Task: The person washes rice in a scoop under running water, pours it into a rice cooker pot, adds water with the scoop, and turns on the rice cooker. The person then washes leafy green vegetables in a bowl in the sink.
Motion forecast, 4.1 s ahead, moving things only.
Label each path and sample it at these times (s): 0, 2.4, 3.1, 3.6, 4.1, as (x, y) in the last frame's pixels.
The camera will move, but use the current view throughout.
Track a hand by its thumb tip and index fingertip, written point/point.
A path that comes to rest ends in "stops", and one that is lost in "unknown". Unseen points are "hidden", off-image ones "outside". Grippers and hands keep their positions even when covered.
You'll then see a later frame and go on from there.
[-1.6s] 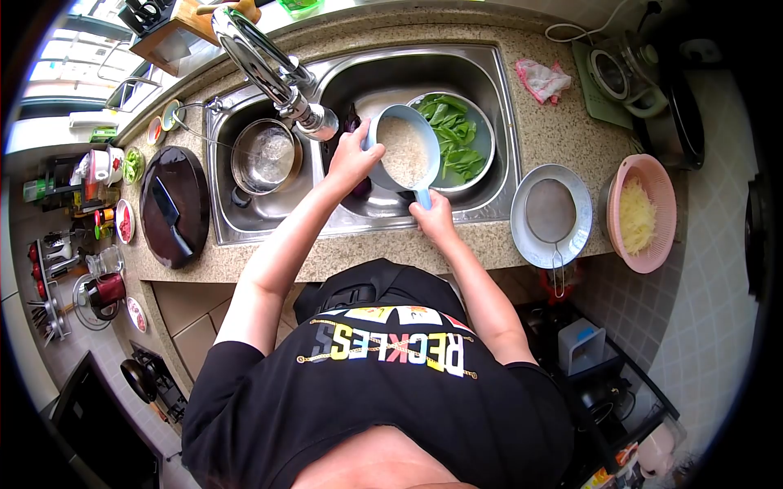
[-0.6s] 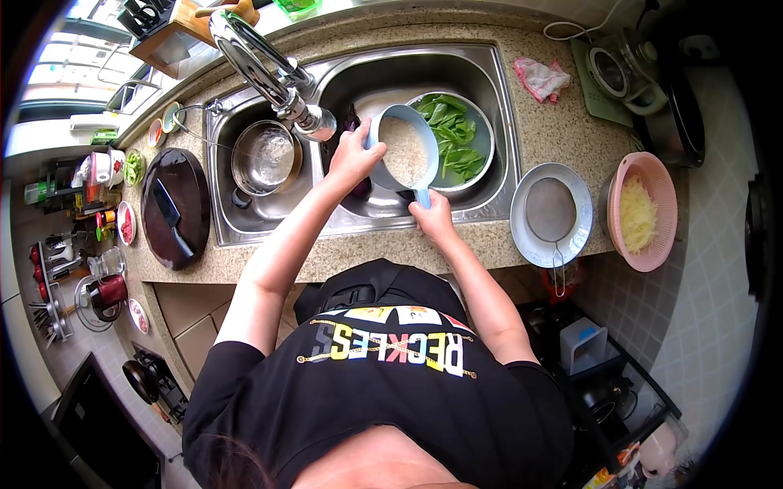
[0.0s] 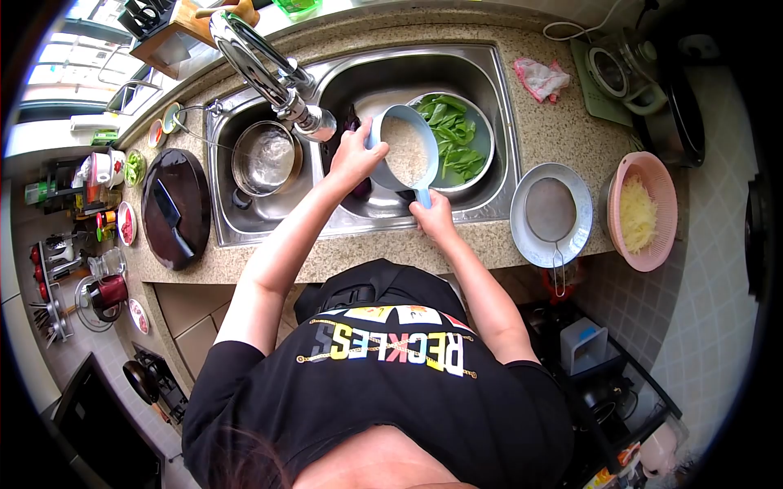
light blue plastic scoop: (404, 149) (406, 149) (406, 149) (403, 152) (413, 172)
left hand: (384, 147)/(366, 118) (391, 144)/(371, 115) (391, 145)/(371, 115) (377, 154)/(368, 125) (367, 160)/(377, 139)
right hand: (412, 204)/(415, 205) (414, 204)/(416, 205) (414, 203)/(416, 204) (412, 206)/(416, 207) (417, 243)/(423, 229)

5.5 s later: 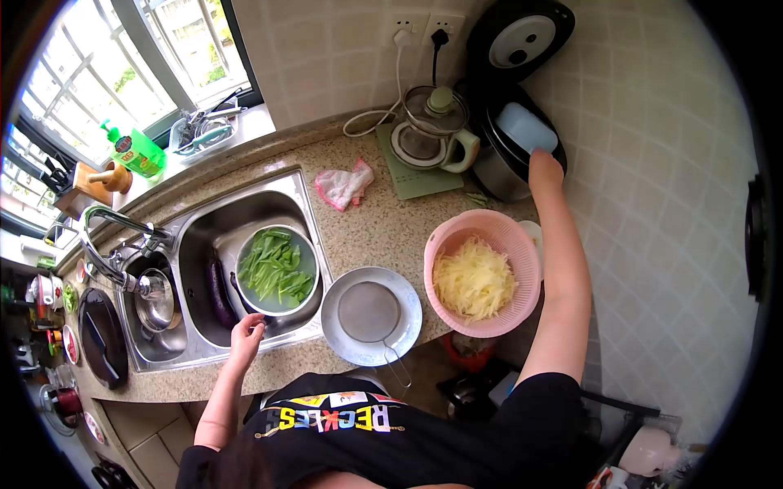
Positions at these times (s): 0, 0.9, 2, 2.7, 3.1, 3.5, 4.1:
light blue plastic scoop: (526, 130) (552, 131) (136, 338) (139, 298) (135, 310) (127, 322) (113, 325)
left hand: (263, 325)/(264, 317) (260, 342)/(260, 332) (151, 379)/(151, 371) (143, 391)/(142, 385) (143, 390)/(142, 384) (144, 391)/(143, 385) (146, 398)/(145, 391)
right hand: (538, 161)/(536, 162) (548, 170)/(550, 165) (158, 373)/(161, 362) (159, 324)/(157, 314) (153, 332)/(155, 328) (148, 349)/(149, 343) (132, 345)/(133, 341)

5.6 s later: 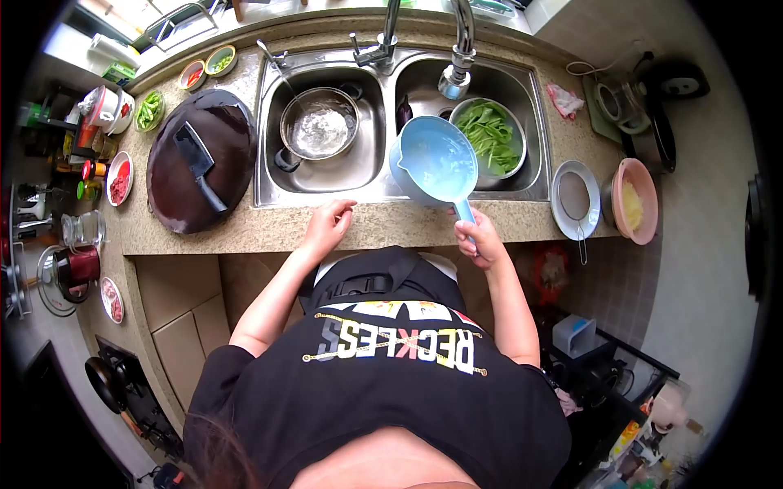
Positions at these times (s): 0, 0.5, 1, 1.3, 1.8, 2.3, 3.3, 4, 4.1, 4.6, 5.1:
light blue plastic scoop: (434, 161) (461, 152) (482, 137) (501, 146) (522, 165) (517, 177) (477, 158) (477, 154) (477, 154) (475, 157) (483, 155)
left hand: (349, 213)/(354, 205) (392, 219)/(397, 211) (405, 218)/(410, 208) (412, 212)/(415, 203) (413, 212)/(415, 203) (407, 217)/(410, 207) (423, 175)/(429, 159) (489, 159)/(489, 135) (492, 163)/(494, 148) (495, 166)/(498, 146) (491, 170)/(492, 158)
right hand: (459, 223)/(451, 214) (485, 213)/(473, 206) (495, 195)/(492, 186) (513, 196)/(513, 189) (537, 204)/(535, 202) (546, 208)/(538, 207) (504, 217)/(494, 208) (501, 217)/(492, 207) (501, 216)/(493, 206) (504, 217)/(496, 207) (509, 216)/(501, 205)

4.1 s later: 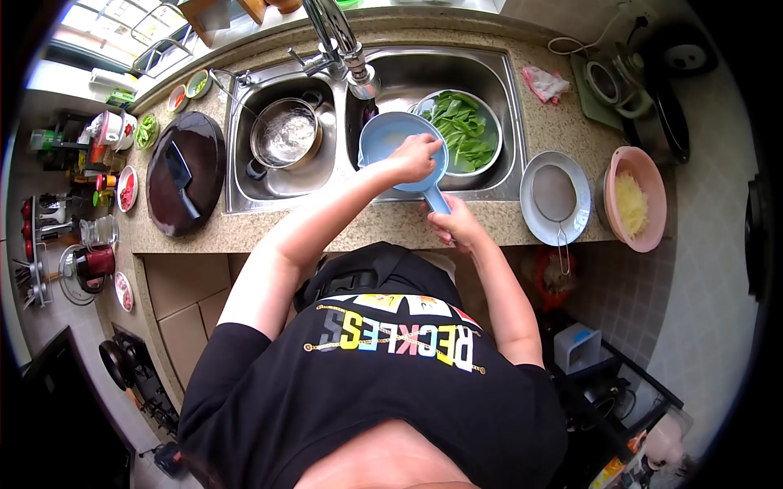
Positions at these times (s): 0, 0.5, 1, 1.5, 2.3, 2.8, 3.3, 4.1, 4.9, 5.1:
left hand: (431, 161)/(436, 144) (432, 164)/(439, 142) (427, 168)/(433, 155) (453, 185)/(451, 170) (455, 191)/(450, 169) (456, 189)/(450, 167) (449, 206)/(438, 191) (449, 188)/(460, 180) (446, 178)/(447, 173) (450, 175)/(449, 172)
right hand: (432, 220)/(426, 209) (435, 221)/(428, 210) (440, 220)/(434, 208) (441, 224)/(433, 210) (442, 224)/(436, 211) (445, 225)/(439, 212) (446, 228)/(441, 212) stops

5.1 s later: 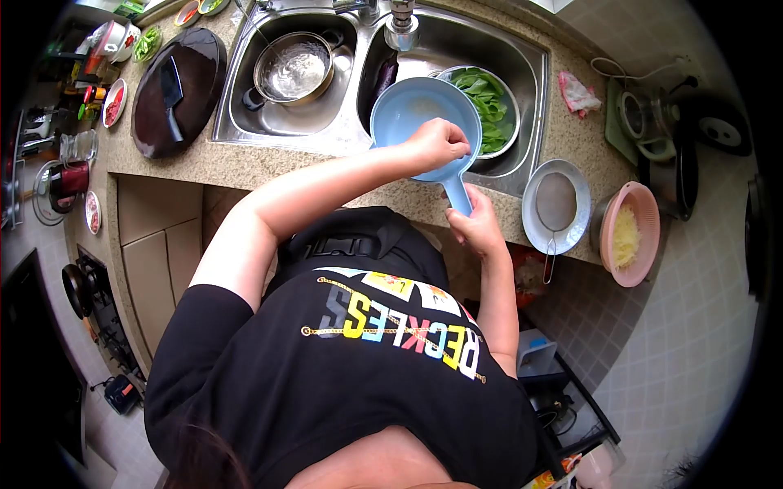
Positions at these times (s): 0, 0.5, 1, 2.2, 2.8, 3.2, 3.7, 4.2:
light blue plastic scoop: (426, 128) (428, 126) (461, 137) (680, 222) (716, 223) (714, 207) (710, 189) (715, 204)
left hand: (466, 154)/(465, 151) (450, 147)/(451, 145) (439, 119)/(448, 113) (413, 140)/(422, 130) (468, 145)/(474, 137) (466, 151)/(473, 147) (469, 157)/(476, 153) (449, 160)/(455, 156)
right hand: (448, 212)/(447, 195) (449, 213)/(447, 197) (469, 219)/(470, 205) (657, 280)/(655, 267) (704, 242)/(703, 242) (704, 227)/(703, 228) (695, 222)/(701, 215) (696, 220)/(697, 217)

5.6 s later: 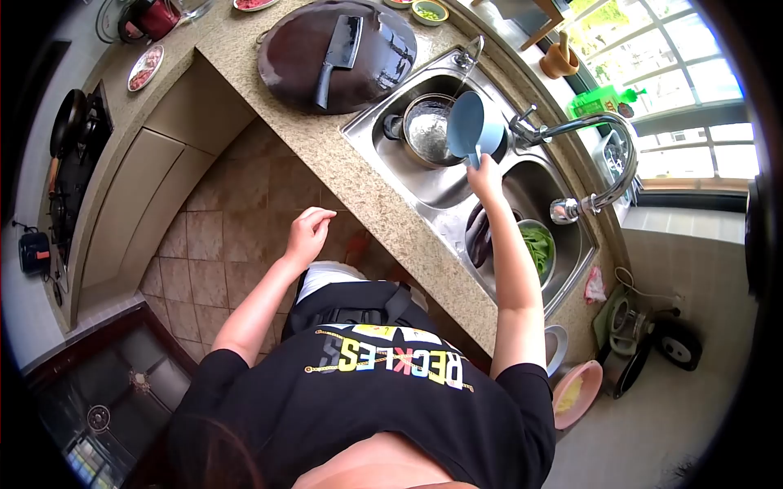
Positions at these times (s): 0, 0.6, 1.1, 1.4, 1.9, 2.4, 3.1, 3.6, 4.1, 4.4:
light blue plastic scoop: (475, 126) (450, 127) (477, 146) (491, 164) (507, 232) (534, 258) (541, 254) (551, 258) (561, 288) (566, 318)
small chrome tap lever: (462, 59) (462, 59) (462, 59) (462, 59) (462, 59) (462, 59) (465, 62) (465, 64) (487, 69) (487, 69)
left hand: (328, 219)/(335, 214) (332, 219)/(339, 215) (356, 199)/(363, 195) (373, 194)/(380, 190) (404, 189)/(412, 188) (411, 119)/(418, 115) (462, 55)/(463, 73) (464, 57)/(459, 66) (444, 134)/(446, 133) (450, 194)/(453, 194)
right hand: (472, 167)/(477, 163) (456, 165)/(456, 162) (466, 208)/(467, 197) (474, 229)/(476, 217) (489, 287)/(489, 279) (504, 308)/(506, 300) (518, 296)/(518, 291) (522, 301)/(524, 297) (524, 334)/(526, 329) (528, 366)/(531, 361)

